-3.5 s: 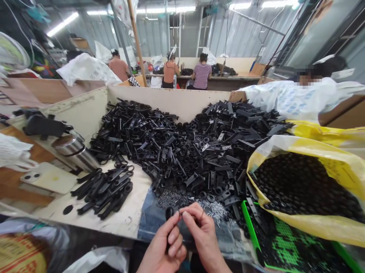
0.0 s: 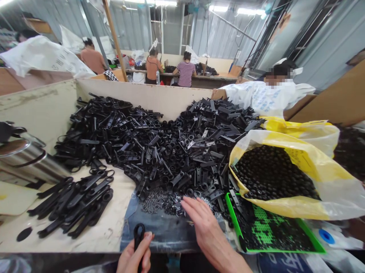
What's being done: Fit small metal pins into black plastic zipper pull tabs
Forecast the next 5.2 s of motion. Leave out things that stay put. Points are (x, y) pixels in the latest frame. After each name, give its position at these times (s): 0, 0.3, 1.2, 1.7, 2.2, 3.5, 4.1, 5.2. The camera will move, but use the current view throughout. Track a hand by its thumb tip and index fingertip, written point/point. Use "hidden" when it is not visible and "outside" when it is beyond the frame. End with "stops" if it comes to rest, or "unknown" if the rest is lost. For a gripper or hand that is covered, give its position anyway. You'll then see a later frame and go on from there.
black plastic ring-ended pull tab: (139, 240) (149, 237) (165, 240) (169, 239) (174, 240) (166, 240) (167, 241) hidden
thin metal pick tool: hidden hidden (202, 241) (203, 238) (208, 238) (187, 259) (176, 242) hidden
left hand: (152, 231)/(150, 244) (162, 227)/(162, 239) (178, 229)/(178, 241) (180, 229)/(180, 241) (184, 231)/(185, 235) (176, 242)/(173, 243) (172, 237)/(173, 234) unknown
right hand: (200, 215)/(183, 200) (231, 207)/(227, 195) (180, 238)/(176, 237) (184, 236)/(181, 236) (188, 230)/(184, 230) (178, 246)/(169, 242) (186, 245)/(176, 238) (183, 249)/(177, 247)

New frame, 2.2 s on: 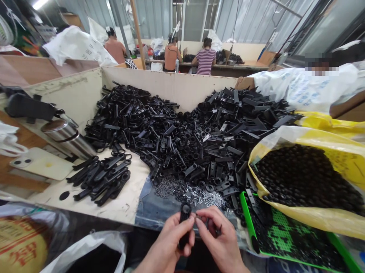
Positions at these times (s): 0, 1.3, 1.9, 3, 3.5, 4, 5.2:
black plastic ring-ended pull tab: (184, 224) (177, 222) (178, 223) hidden (170, 209) (174, 209) (174, 217)
flat black plastic cover strip: hidden hidden hidden hidden hidden (218, 168) (191, 232)
thin metal pick tool: (220, 230) (196, 243) (186, 226) hidden hidden hidden hidden
left hand: (195, 217)/(195, 222) (186, 226)/(183, 227) (182, 221)/(182, 219) unknown
right hand: (199, 218)/(195, 218) (188, 230)/(179, 225) (196, 231)/(186, 223) (192, 234)/(186, 231) (225, 179)/(223, 181) (221, 170)/(218, 176) (194, 238)/(192, 243)

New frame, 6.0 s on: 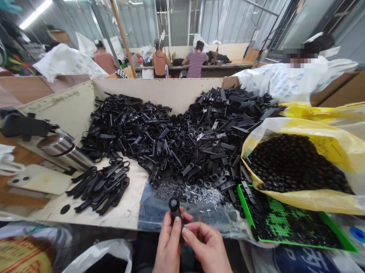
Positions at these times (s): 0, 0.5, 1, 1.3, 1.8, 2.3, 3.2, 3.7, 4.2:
black plastic ring-ended pull tab: (176, 213) (177, 212) (181, 215) (183, 217) (118, 193) (121, 195) (127, 195) stops
black plastic ring-ended pull tab: hidden hidden hidden hidden hidden (162, 172) (160, 218) (160, 220) (175, 232)
thin metal pick tool: (200, 226) (202, 223) (179, 197) (168, 185) (153, 169) (173, 161) (185, 153) (188, 155) hidden
right hand: (184, 230)/(182, 234) (186, 226)/(184, 230) (183, 223)/(189, 221) (176, 218)/(181, 222) (159, 172)/(153, 172) (174, 167)/(171, 167) (185, 158)/(183, 157) (187, 163)/(185, 162) (186, 219)/(178, 217)

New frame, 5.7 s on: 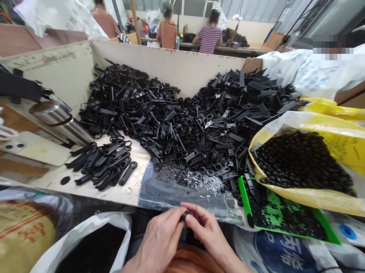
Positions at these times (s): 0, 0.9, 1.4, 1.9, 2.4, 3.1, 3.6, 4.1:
black plastic ring-ended pull tab: (183, 218) (175, 218) (176, 224) (159, 201) (156, 189) (159, 178) (158, 196) (160, 198)
left hand: (182, 222)/(190, 218) (182, 220)/(179, 208) (181, 219)/(182, 216) (171, 200)/(168, 200) (159, 187)/(160, 190) (168, 175)/(166, 182) (170, 187)/(170, 199) (174, 190)/(172, 200)
right hand: (186, 215)/(179, 205) (179, 214)/(173, 203) (182, 217)/(174, 208) (195, 192)/(192, 191) (190, 191)/(187, 194) (186, 187)/(183, 189) (175, 191)/(172, 192) (176, 194)/(174, 196)

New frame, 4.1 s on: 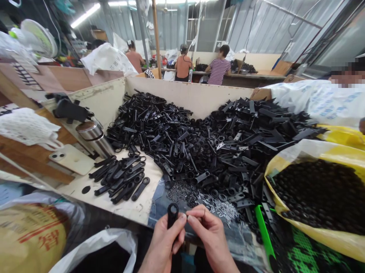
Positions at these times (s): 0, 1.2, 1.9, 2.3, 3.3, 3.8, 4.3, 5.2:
black plastic ring-ended pull tab: (172, 218) (185, 231) (186, 231) (181, 232) (182, 230) (181, 231) (183, 232) (180, 211)
thin metal pick tool: (204, 214) hidden hidden hidden (187, 232) (187, 233) (187, 235) (227, 159)
left hand: (187, 212)/(184, 222) (195, 244)/(194, 229) (188, 239)/(192, 236) (189, 231)/(188, 242) (189, 229)/(187, 243) (188, 230)/(187, 243) (190, 232)/(188, 239) (188, 204)/(188, 204)
right hand: (188, 216)/(186, 218) (193, 228)/(188, 227) (191, 229)/(191, 242) (191, 232)/(184, 235) (196, 238)/(186, 240) (196, 239)/(187, 245) (195, 245)/(188, 246) (229, 164)/(225, 163)

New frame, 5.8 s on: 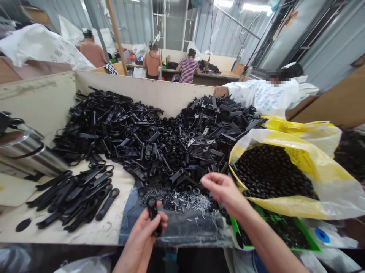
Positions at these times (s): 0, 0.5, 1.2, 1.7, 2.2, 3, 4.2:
black plastic ring-ended pull tab: (155, 216) (155, 230) (164, 224) (165, 225) (167, 234) (89, 205) (107, 193)
black plastic ring-ended pull tab: hidden hidden hidden hidden hidden (172, 205) (154, 221)
flat black plastic cover strip: (198, 186) (169, 239) (172, 238) (165, 231) hidden hidden hidden
left hand: (162, 212)/(161, 203) (165, 227)/(162, 214) (169, 224)/(170, 214) (172, 223)/(173, 217) (167, 243)/(167, 231) (97, 200)/(93, 198) (159, 199)/(170, 205)
right hand: (201, 179)/(203, 186) (174, 247)/(170, 229) (175, 243)/(169, 229) (175, 236)/(174, 221) (161, 235)/(165, 236) (169, 203)/(165, 202) (175, 158)/(175, 157)

